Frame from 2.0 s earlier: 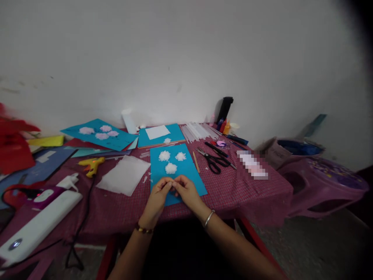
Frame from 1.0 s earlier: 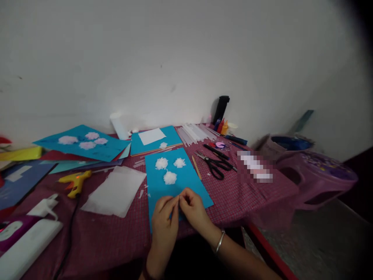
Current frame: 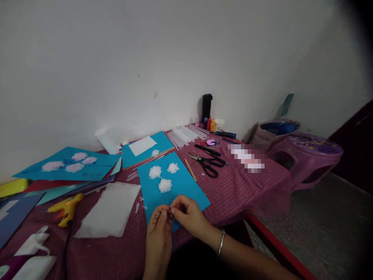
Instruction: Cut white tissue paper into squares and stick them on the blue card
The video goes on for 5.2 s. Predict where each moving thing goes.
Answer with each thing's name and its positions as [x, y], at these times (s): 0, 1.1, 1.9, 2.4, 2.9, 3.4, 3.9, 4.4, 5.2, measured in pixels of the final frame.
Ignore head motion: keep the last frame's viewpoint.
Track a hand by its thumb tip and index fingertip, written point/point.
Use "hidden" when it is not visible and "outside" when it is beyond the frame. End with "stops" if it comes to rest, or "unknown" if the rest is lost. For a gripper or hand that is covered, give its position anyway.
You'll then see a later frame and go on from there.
white tissue paper sheet: [110, 210] [110, 210] [110, 210] [110, 210] [110, 210] [115, 210] [117, 200] [138, 278] [179, 258]
left hand: [167, 210]/[166, 210] [175, 213]/[177, 207] [170, 215]/[171, 212] [127, 197]/[125, 207] [119, 201]/[120, 194] [111, 197]/[116, 192] [103, 210]/[111, 204] [128, 234]/[143, 208] [162, 248]/[159, 234]
right hand: [172, 209]/[173, 211] [176, 206]/[180, 208] [172, 210]/[176, 213] [169, 215]/[179, 222] [169, 215]/[178, 223] [169, 215]/[177, 222] [161, 218]/[163, 188] [155, 224]/[141, 194] [187, 229]/[184, 218]

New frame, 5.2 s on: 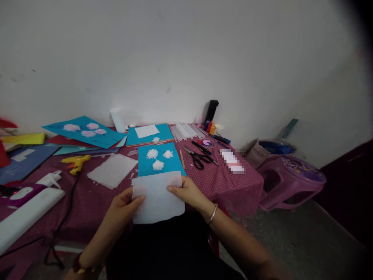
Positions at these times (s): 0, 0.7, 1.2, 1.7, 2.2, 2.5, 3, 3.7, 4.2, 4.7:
white tissue paper sheet: [158, 198] [172, 194] [166, 194] [169, 191] [172, 189] [169, 191] [168, 191] [177, 204] [179, 200] [174, 197]
left hand: [147, 196]/[146, 191] [154, 195]/[153, 182] [149, 193]/[147, 187] [144, 190]/[143, 184] [148, 193]/[148, 186] [148, 191]/[147, 187] [144, 191]/[145, 185] [139, 199]/[134, 201] [134, 195]/[139, 198] [144, 201]/[138, 188]
right hand: [168, 189]/[167, 185] [175, 185]/[173, 179] [170, 191]/[168, 181] [178, 179]/[174, 178] [177, 183]/[174, 179] [174, 190]/[171, 185] [177, 188]/[173, 187] [183, 187]/[183, 191] [185, 182]/[183, 184] [187, 186]/[181, 185]

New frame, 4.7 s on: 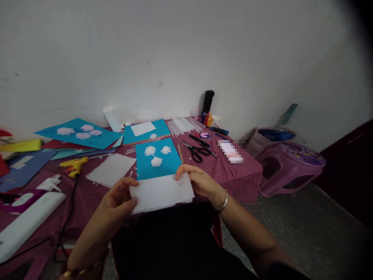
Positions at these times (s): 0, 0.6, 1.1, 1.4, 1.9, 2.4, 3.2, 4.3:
white tissue paper sheet: [161, 193] [160, 204] [161, 195] [161, 191] [144, 185] [136, 180] [142, 179] [159, 199]
black-handled scissors: [195, 151] [195, 151] [195, 151] [195, 151] [192, 150] [191, 162] [184, 209] [192, 209]
left hand: [141, 199]/[135, 186] [144, 196]/[149, 181] [150, 188]/[156, 184] [159, 193]/[156, 189] [143, 189]/[140, 182] [133, 184]/[128, 183] [148, 187]/[141, 179] [172, 205]/[172, 203]
right hand: [184, 180]/[178, 180] [173, 196]/[156, 187] [160, 192]/[158, 189] [167, 183]/[165, 178] [195, 156]/[196, 152] unknown

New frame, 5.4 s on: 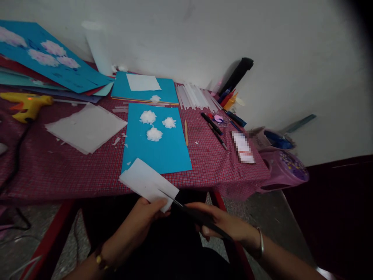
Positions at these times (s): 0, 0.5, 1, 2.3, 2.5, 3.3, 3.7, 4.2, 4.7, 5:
white tissue paper sheet: [149, 184] [149, 184] [150, 184] [153, 190] [153, 190] [153, 190] [152, 192] [157, 185] [157, 188] [154, 187]
black-handled scissors: [194, 215] [194, 215] [193, 210] [186, 208] [186, 208] [186, 211] stops
left hand: [170, 199]/[169, 197] [170, 199]/[170, 195] [156, 190]/[162, 191] [162, 195]/[165, 195] [163, 195]/[166, 195] [138, 187]/[149, 202] [137, 185]/[147, 196] [144, 191]/[141, 205] [146, 194]/[143, 200] [146, 194]/[143, 199]
right hand: [202, 236]/[184, 209] [198, 234]/[185, 210] [203, 231]/[186, 209] [195, 225]/[180, 206] [193, 224]/[181, 206] [190, 225]/[180, 202] [194, 223]/[180, 202] [195, 222]/[185, 198] [195, 224]/[184, 202] [198, 223]/[185, 201]

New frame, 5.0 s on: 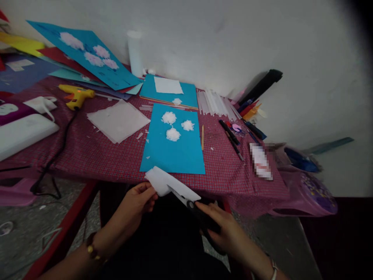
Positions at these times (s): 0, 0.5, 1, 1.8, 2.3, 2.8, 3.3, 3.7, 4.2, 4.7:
white tissue paper sheet: [168, 183] [167, 181] [161, 187] [168, 177] [169, 179] [169, 182] [165, 183] [168, 179] [186, 168] [174, 169]
black-handled scissors: [198, 213] [197, 211] [195, 215] [197, 217] [197, 217] [195, 217] [192, 215] [189, 216] [199, 207] [190, 197]
left hand: [160, 188]/[156, 193] [152, 186]/[152, 197] [159, 189]/[154, 194] [155, 185]/[141, 187] [151, 189]/[154, 186] [153, 182]/[154, 184] [155, 183]/[149, 191] [157, 177]/[148, 182] [177, 159]/[170, 147] [167, 162]/[157, 144]
right hand: [205, 228]/[195, 203] [203, 225]/[194, 201] [209, 229]/[192, 205] [199, 230]/[191, 205] [199, 232]/[192, 206] [199, 234]/[191, 207] [199, 232]/[190, 207] [192, 234]/[185, 208] [212, 225]/[188, 202] [203, 212]/[179, 197]

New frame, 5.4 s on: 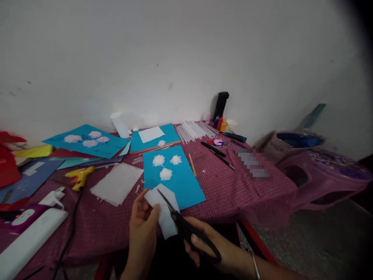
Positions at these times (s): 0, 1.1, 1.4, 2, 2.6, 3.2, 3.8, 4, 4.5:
white tissue paper sheet: [164, 209] [166, 214] [166, 215] [129, 227] [127, 225] stops
black-handled scissors: [185, 226] [184, 218] [181, 217] [204, 206] [217, 234] [195, 239] [195, 230] stops
narrow white tissue strip: hidden hidden hidden [177, 206] [170, 193] [150, 200] [161, 201] stops
left hand: [159, 202]/[148, 191] [163, 205]/[152, 192] [162, 204]/[150, 192] [143, 194]/[144, 187] [170, 189]/[167, 188] [148, 190]/[141, 185] [160, 197]/[148, 182] [161, 197]/[150, 182] [166, 201]/[151, 182]
right hand: [193, 241]/[179, 236] [189, 228]/[176, 223] [186, 223]/[176, 220] [217, 212]/[201, 216] [236, 252]/[209, 236] [214, 248]/[190, 248] [212, 233]/[187, 238] [213, 234]/[188, 238] [213, 234]/[187, 241]

